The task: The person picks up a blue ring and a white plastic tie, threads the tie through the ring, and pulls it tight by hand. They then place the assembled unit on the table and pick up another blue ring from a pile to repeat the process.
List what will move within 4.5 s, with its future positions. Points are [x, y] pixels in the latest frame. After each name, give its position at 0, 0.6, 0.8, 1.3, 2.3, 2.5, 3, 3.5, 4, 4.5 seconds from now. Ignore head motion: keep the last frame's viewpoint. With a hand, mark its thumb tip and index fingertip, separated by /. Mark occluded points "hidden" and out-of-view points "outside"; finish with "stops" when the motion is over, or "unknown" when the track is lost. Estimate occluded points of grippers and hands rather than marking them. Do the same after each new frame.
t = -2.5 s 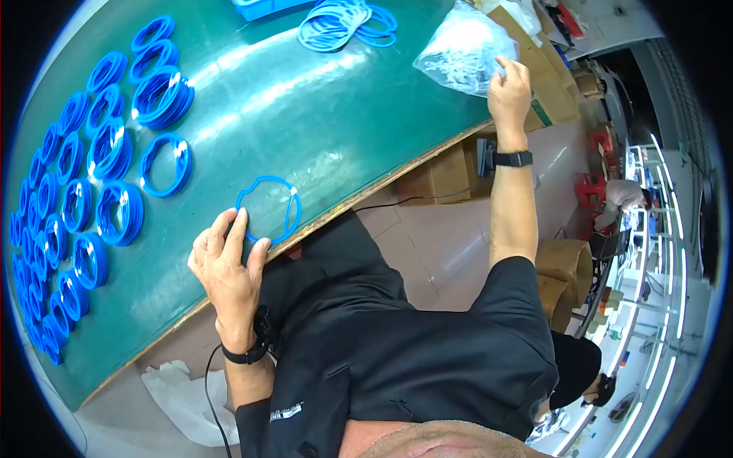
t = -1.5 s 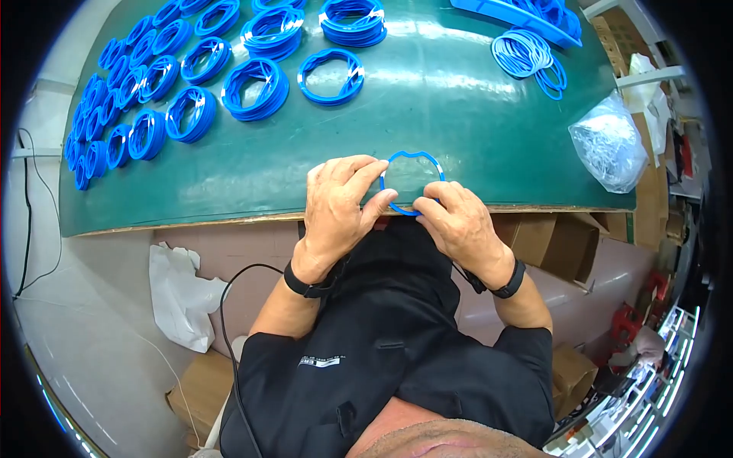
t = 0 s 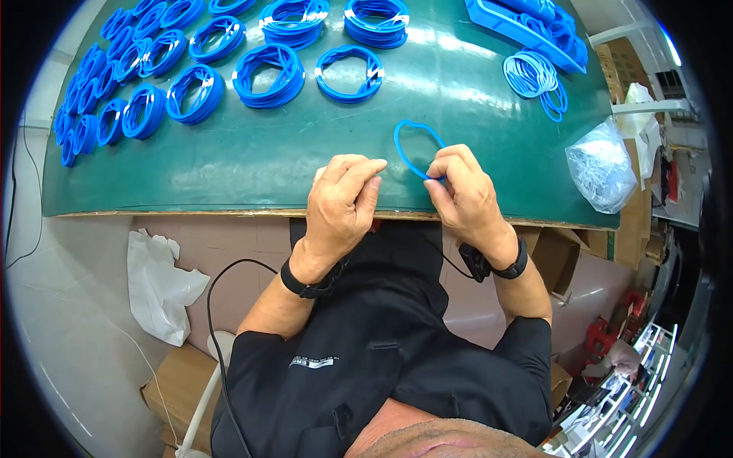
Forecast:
blue rubber ring: [421, 151] [349, 69] stops
blue rubber ring: hidden hidden hidden hidden hidden hidden hidden [447, 142] [415, 176] [406, 179]
left hand: [377, 179]/[382, 166] [383, 188]/[384, 170] [385, 190]/[384, 170] [387, 192]/[385, 172] [387, 187]/[388, 168] [389, 189]/[389, 168] [389, 188]/[389, 167] [392, 188]/[390, 157] [396, 196]/[396, 179] [396, 199]/[392, 173]
right hand: [430, 182]/[433, 175] [360, 96]/[362, 88] [357, 96]/[358, 89] [356, 104]/[357, 94] [531, 81]/[542, 87] [530, 79]/[540, 85] [529, 78]/[536, 86] [466, 131]/[477, 134] [433, 168]/[442, 159] [420, 207]/[434, 179]

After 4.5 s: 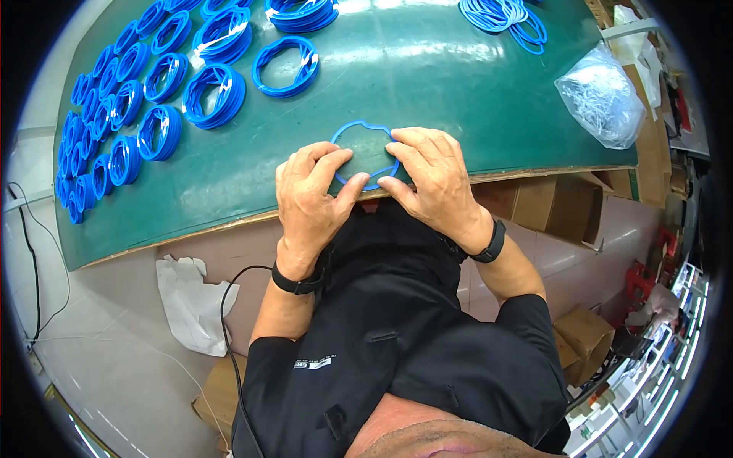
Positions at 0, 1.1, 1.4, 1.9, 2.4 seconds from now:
left hand: [361, 178]/[346, 154] [355, 162]/[341, 130] stops
right hand: [388, 181]/[393, 149] [363, 200]/[365, 148] stops

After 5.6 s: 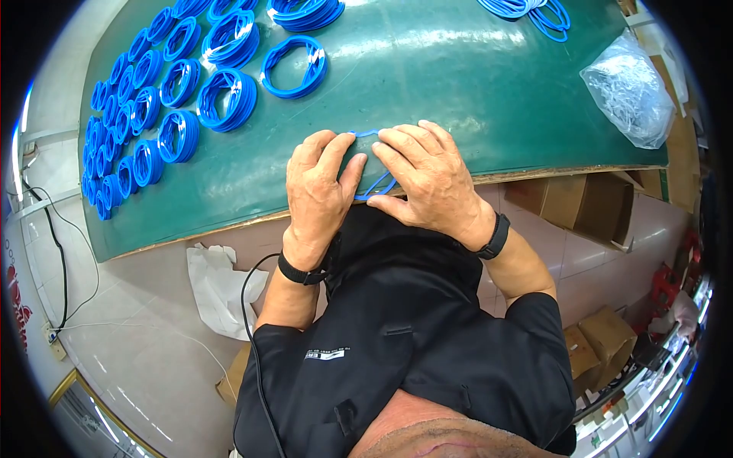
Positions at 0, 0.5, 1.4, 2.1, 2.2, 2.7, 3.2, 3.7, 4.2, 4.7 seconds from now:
left hand: [360, 160]/[350, 136] [360, 159]/[350, 136] [358, 162]/[341, 140] [373, 196]/[340, 156] [374, 194]/[339, 154] [374, 197]/[336, 150] [373, 195]/[336, 149] [374, 195]/[337, 148] [376, 194]/[336, 139] [373, 191]/[344, 137]

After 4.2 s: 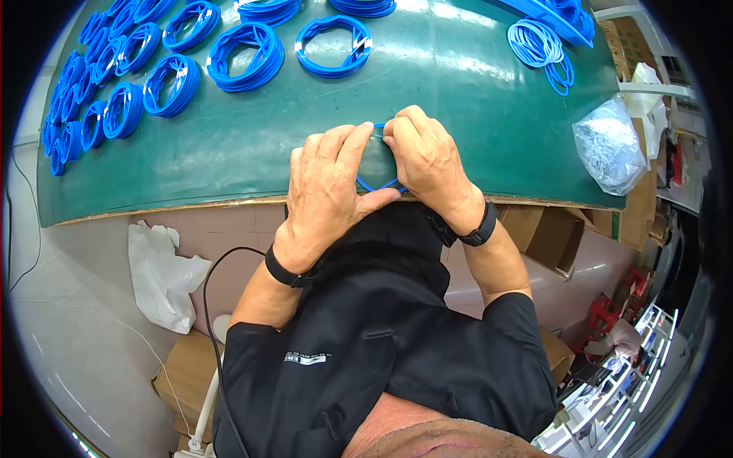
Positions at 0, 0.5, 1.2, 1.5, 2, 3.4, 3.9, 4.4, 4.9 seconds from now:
blue rubber ring: [380, 158] [381, 158] [389, 160] [390, 159] [390, 159] [394, 153] stops
thin whitish plastic tie: hidden hidden [417, 172] [403, 183] [431, 190] [445, 207] [447, 216] [456, 213] [518, 208]
right hand: [389, 140]/[391, 137] [397, 151]/[399, 146] [413, 179]/[420, 177] [419, 189]/[425, 187] [439, 197]/[447, 197] [466, 228]/[471, 226] [471, 241]/[477, 242] [490, 242]/[491, 240] [539, 228]/[535, 229]

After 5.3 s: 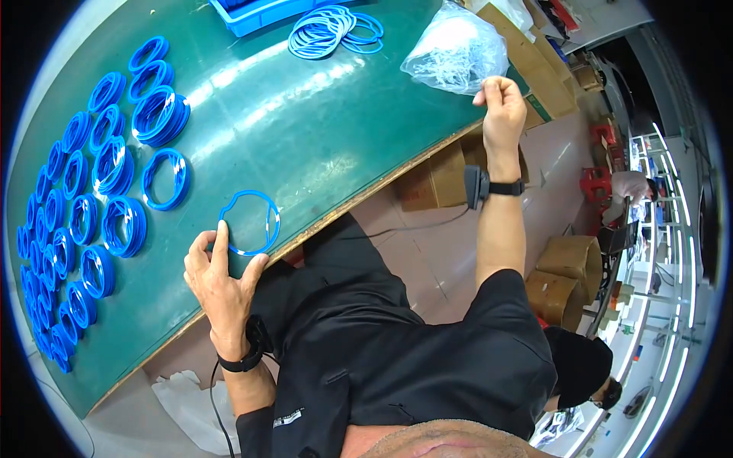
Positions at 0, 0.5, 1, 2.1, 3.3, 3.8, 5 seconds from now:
blue rubber ring: [250, 222] [250, 223] [249, 223] [263, 231] [238, 222] [217, 221] [162, 180]
thin whitish plastic tie: [476, 85] [466, 64] hidden hidden hidden hidden hidden
left hand: [260, 260]/[221, 225] [261, 261]/[221, 225] [262, 260]/[221, 225] [264, 260]/[231, 233] [228, 253]/[208, 237] [231, 258]/[198, 234] [235, 258]/[189, 232]
right hand: [487, 80]/[481, 83] [467, 65]/[470, 63] [481, 78]/[489, 65] [291, 258]/[276, 251] [266, 239]/[255, 235] [249, 243]/[232, 242] [179, 202]/[172, 196]

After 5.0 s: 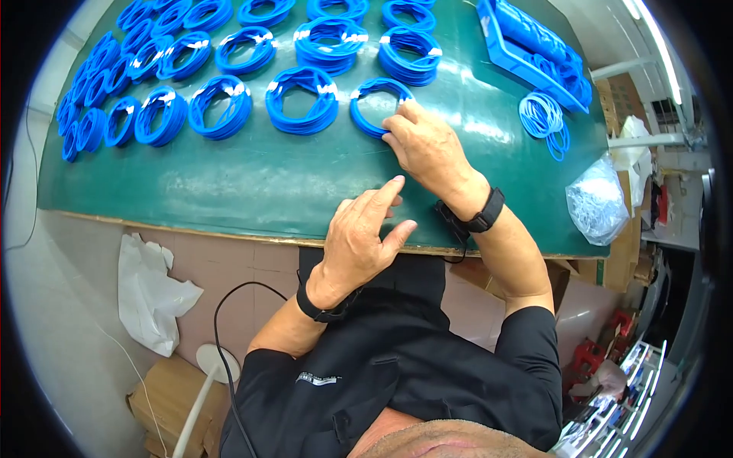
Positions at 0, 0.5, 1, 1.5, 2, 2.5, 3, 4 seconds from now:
blue rubber ring: hidden hidden hidden hidden [498, 154] [440, 212] [440, 222] [424, 226]
right hand: [386, 138]/[386, 129] [501, 126]/[505, 120] [543, 120]/[551, 121] [543, 117]/[550, 123] [510, 142]/[519, 146] [449, 193]/[464, 193] [450, 229]/[462, 209] [423, 251]/[438, 209]

